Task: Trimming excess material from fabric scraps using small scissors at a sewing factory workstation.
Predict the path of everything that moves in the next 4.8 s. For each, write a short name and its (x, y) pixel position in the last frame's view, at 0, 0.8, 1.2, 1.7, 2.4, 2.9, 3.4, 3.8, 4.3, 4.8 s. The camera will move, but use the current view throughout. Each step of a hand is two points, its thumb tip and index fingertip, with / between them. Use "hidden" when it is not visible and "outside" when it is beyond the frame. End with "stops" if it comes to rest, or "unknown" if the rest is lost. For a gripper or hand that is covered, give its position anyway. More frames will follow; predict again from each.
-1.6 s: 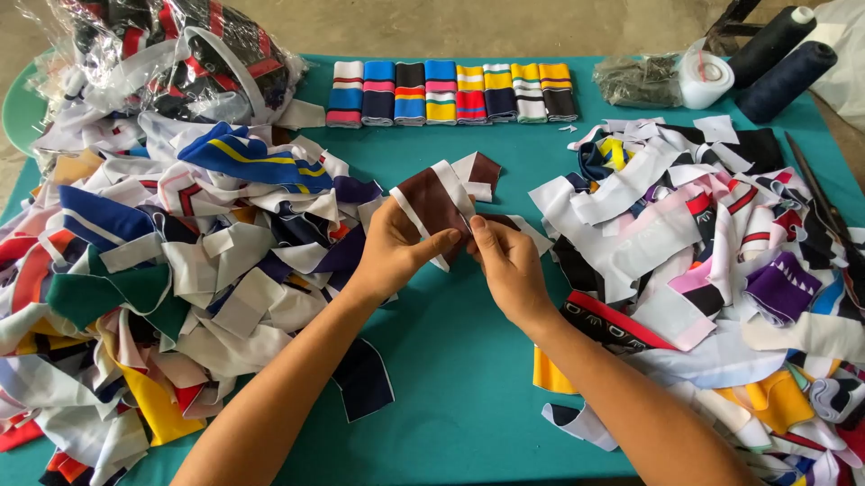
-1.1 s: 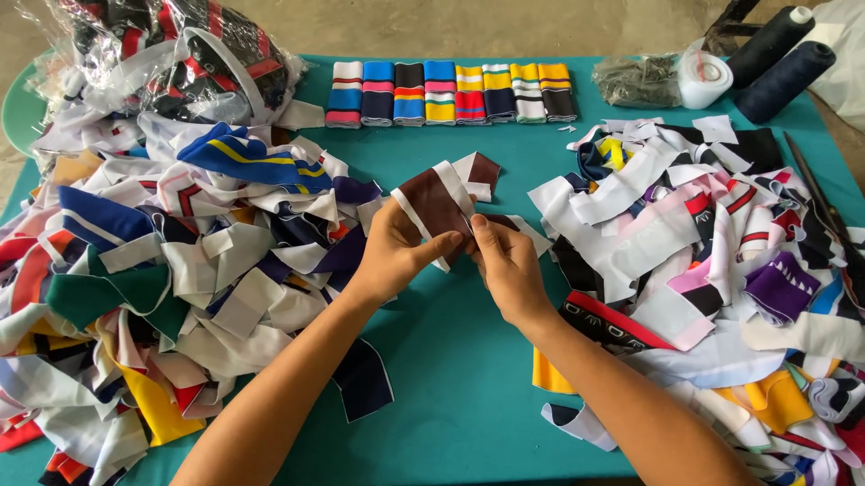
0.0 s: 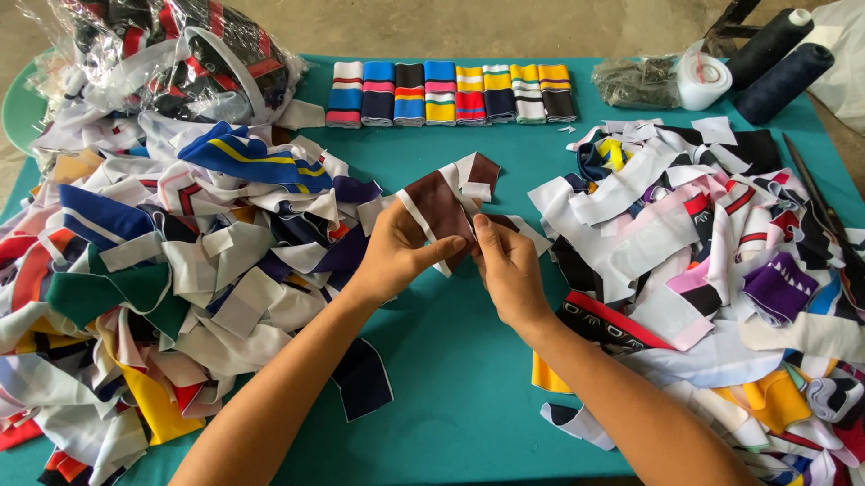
brown fabric strip with white edges: (437, 209) (440, 212) (446, 216) (444, 216) (444, 217) (450, 221) (454, 224) stops
left hand: (472, 243)/(461, 192) (471, 246)/(462, 202) (475, 257)/(468, 215) (470, 258)/(466, 215) (473, 255)/(468, 213) (475, 261)/(471, 219) (478, 269)/(474, 227) (478, 270)/(474, 227) (473, 269)/(475, 229) (470, 270)/(475, 226)
right hand: (479, 217)/(474, 262) (480, 215)/(481, 264) (482, 216)/(486, 266) (486, 214)/(484, 263) (483, 213)/(491, 263) stops

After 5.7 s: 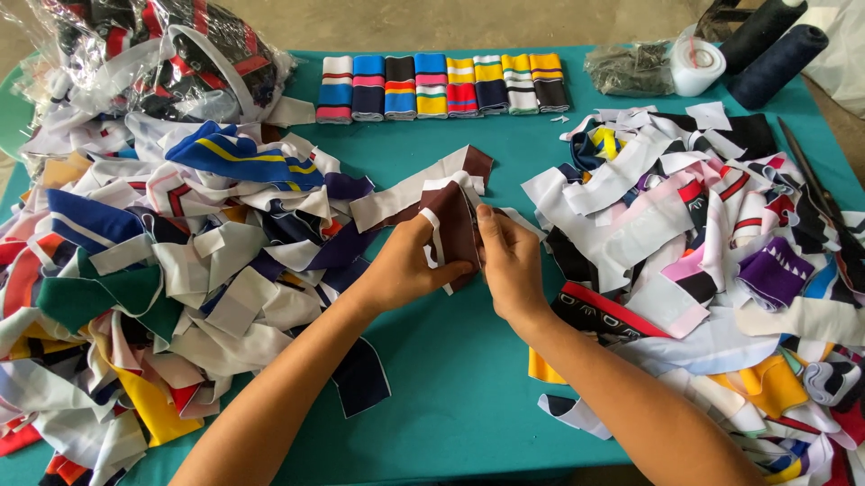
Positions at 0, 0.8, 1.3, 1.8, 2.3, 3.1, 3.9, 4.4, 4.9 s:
brown fabric strip with white edges: (451, 225) (451, 225) (453, 225) (452, 227) (448, 229) (417, 172) (423, 181) (430, 218) (402, 225)
small red-handled thread snips: (474, 219) (474, 219) (477, 217) (475, 219) (510, 218) (509, 193) (498, 208) (493, 210) (561, 182)
thin white fabric offcut: hidden hidden hidden hidden hidden (438, 163) (462, 206) (454, 215) (497, 207)
left hand: (464, 266)/(463, 234) (464, 267)/(464, 231) (464, 269)/(461, 242) (463, 269)/(459, 245) (459, 279)/(464, 219) (404, 190)/(379, 137) (406, 172)/(381, 195) (401, 195)/(417, 212) (396, 202)/(393, 200)
right hand: (482, 208)/(484, 259) (479, 203)/(482, 253) (478, 193)/(475, 248) (478, 197)/(477, 247) (467, 213)/(483, 184) (487, 207)/(483, 212) (470, 222)/(475, 258) (473, 234)/(457, 214) (531, 180)/(542, 165)

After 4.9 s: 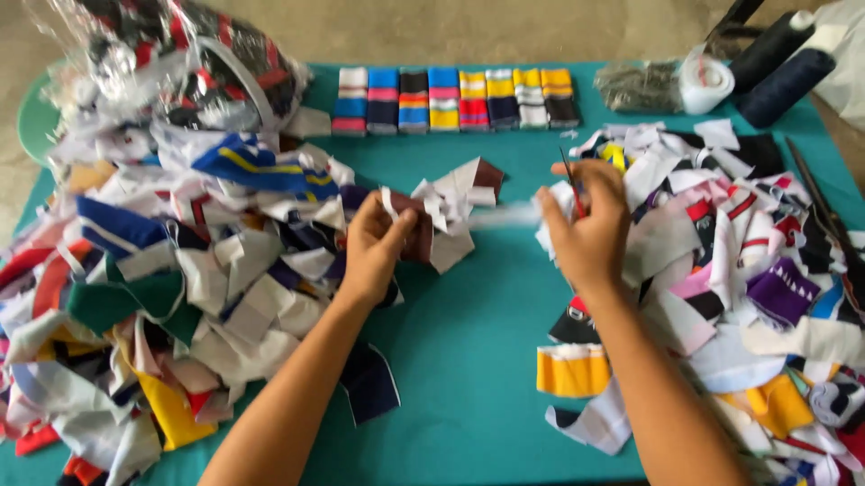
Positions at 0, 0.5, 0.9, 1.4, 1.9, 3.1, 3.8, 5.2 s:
brown fabric strip with white edges: (416, 229) (435, 229) (448, 240) (426, 237) (421, 227) (430, 233) (437, 236) (446, 236)
small red-handled thread snips: (574, 192) (482, 231) (498, 236) (477, 242) (463, 249) (464, 244) (470, 246) (477, 248)
left hand: (412, 207)/(408, 205) (442, 220)/(438, 240) (466, 244)/(461, 253) (441, 225)/(439, 221) (442, 229)/(430, 232) (459, 239)/(446, 250) (469, 248)/(455, 250) (481, 261)/(468, 243)
right hand: (545, 189)/(556, 175) (462, 235)/(469, 248) (471, 239)/(475, 260) (488, 226)/(474, 260) (473, 249)/(452, 271) (478, 247)/(456, 239) (480, 248)/(460, 245) (482, 244)/(467, 245)

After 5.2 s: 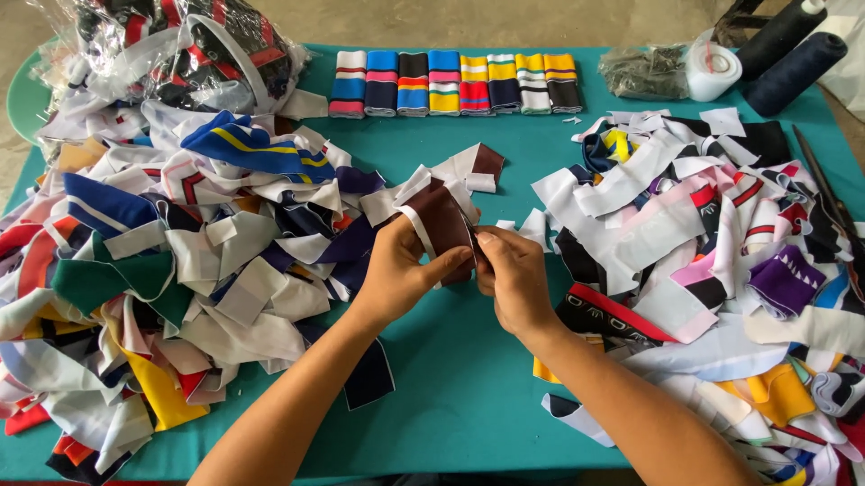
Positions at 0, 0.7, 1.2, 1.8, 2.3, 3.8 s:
brown fabric strip with white edges: (441, 225) (442, 225) (447, 229) (449, 232) (451, 234) (448, 201)
small red-handled thread snips: (473, 239) (476, 240) (478, 241) (477, 241) (477, 239) (498, 214)
left hand: (476, 251)/(463, 232) (471, 256)/(463, 239) (476, 258)/(467, 236) (471, 268)/(465, 213) (471, 269)/(465, 207) (441, 212)/(422, 170)
right hand: (478, 235)/(463, 236) (482, 237)/(466, 242) (484, 235)/(468, 247) (484, 235)/(472, 255) (485, 234)/(474, 257) (479, 222)/(487, 241)

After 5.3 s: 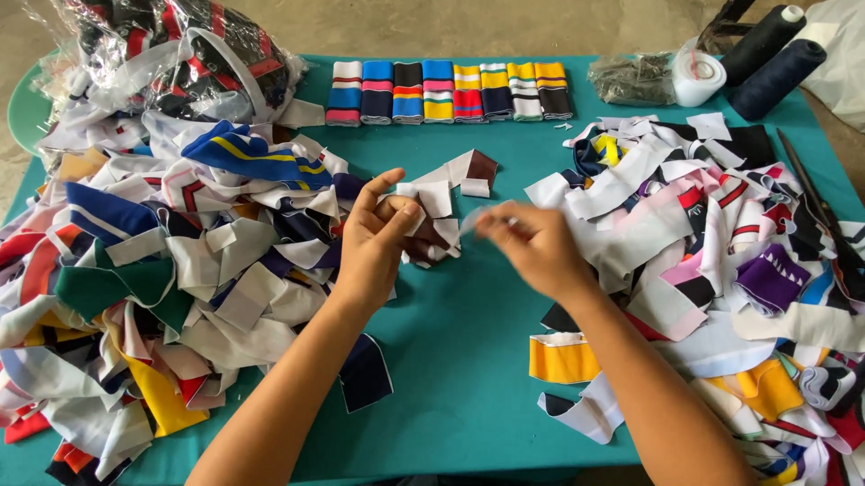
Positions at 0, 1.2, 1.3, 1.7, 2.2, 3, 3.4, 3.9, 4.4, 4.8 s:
brown fabric strip with white edges: (420, 227) (434, 227) (434, 213) (438, 231) (430, 240) (395, 204) (402, 206) stops
small red-handled thread snips: (511, 223) (481, 226) (479, 232) (485, 225) (497, 224) (456, 233) stops
left hand: (413, 208)/(400, 172) (438, 219)/(450, 218) (431, 206)/(446, 207) (416, 212)/(432, 191) (405, 198)/(424, 215) (423, 220)/(380, 155) (437, 234)/(395, 167) (455, 243)/(411, 171) (443, 242)/(402, 174) (445, 243)/(409, 176)
right hand: (482, 221)/(478, 231) (463, 237)/(467, 256) (464, 245)/(473, 265) (473, 239)/(484, 261) (479, 219)/(474, 211) (472, 236)/(451, 243) (469, 230)/(459, 252) stops

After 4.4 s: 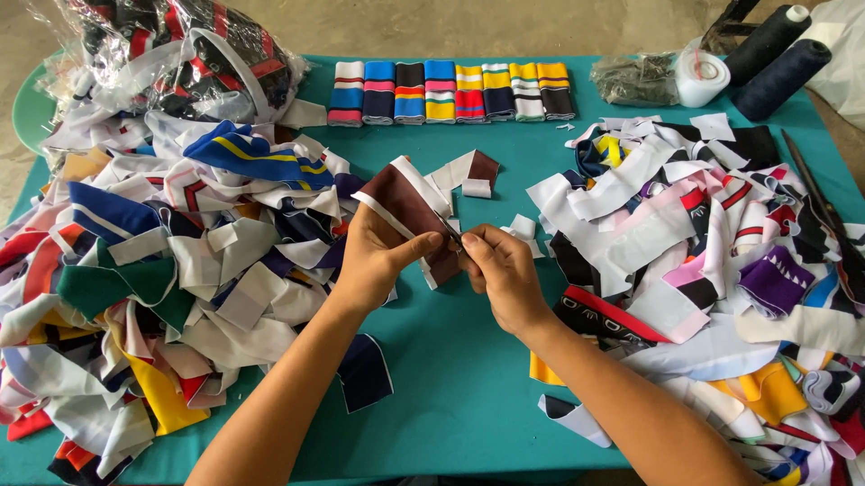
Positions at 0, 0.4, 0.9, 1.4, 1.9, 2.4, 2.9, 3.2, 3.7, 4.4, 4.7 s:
brown fabric strip with white edges: (404, 209) (405, 210) (406, 209) (408, 211) (405, 211) (410, 214) (413, 216) (412, 216) (417, 220) stops
left hand: (443, 244)/(402, 175) (445, 244)/(409, 177) (447, 239)/(404, 171) (447, 247)/(411, 175) (439, 235)/(403, 175) (443, 237)/(417, 188) (461, 240)/(438, 200) (448, 236)/(427, 206) (462, 250)/(445, 201) (466, 259)/(447, 194) (459, 252)/(446, 203)

